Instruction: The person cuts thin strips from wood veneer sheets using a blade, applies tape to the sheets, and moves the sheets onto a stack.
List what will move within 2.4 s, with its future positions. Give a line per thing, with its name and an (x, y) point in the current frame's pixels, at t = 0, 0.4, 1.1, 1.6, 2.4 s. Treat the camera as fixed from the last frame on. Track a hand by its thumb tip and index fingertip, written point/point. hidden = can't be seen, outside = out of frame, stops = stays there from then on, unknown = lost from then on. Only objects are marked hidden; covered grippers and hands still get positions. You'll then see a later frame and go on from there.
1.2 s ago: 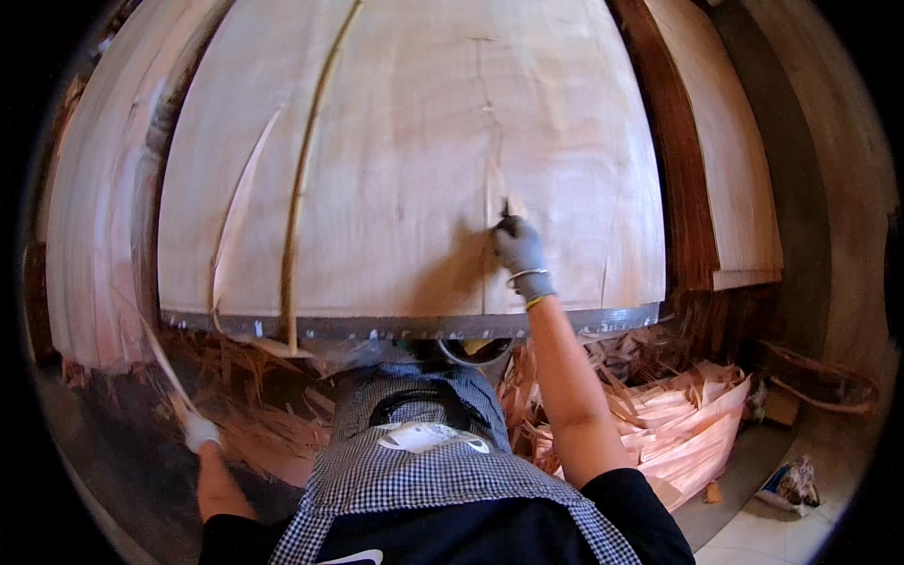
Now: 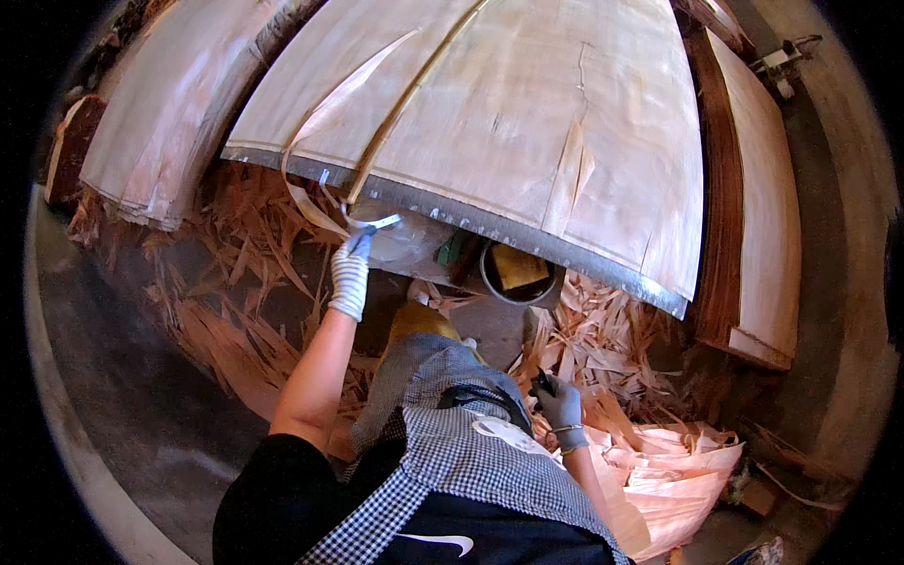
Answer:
small dark cutting blade: (544, 380) (553, 383) (569, 387) (505, 394) (540, 291)
white tape strip: (379, 223) (485, 333) (493, 339) (481, 354) (485, 280)
left hand: (370, 236)/(371, 231) (512, 420)/(530, 412) (397, 246)/(418, 234) (482, 295)/(489, 306) (473, 270)/(477, 266)
right hand: (536, 386)/(535, 382) (520, 376)/(507, 364) (567, 395)/(563, 373) (493, 405)/(488, 391) (531, 296)/(535, 296)

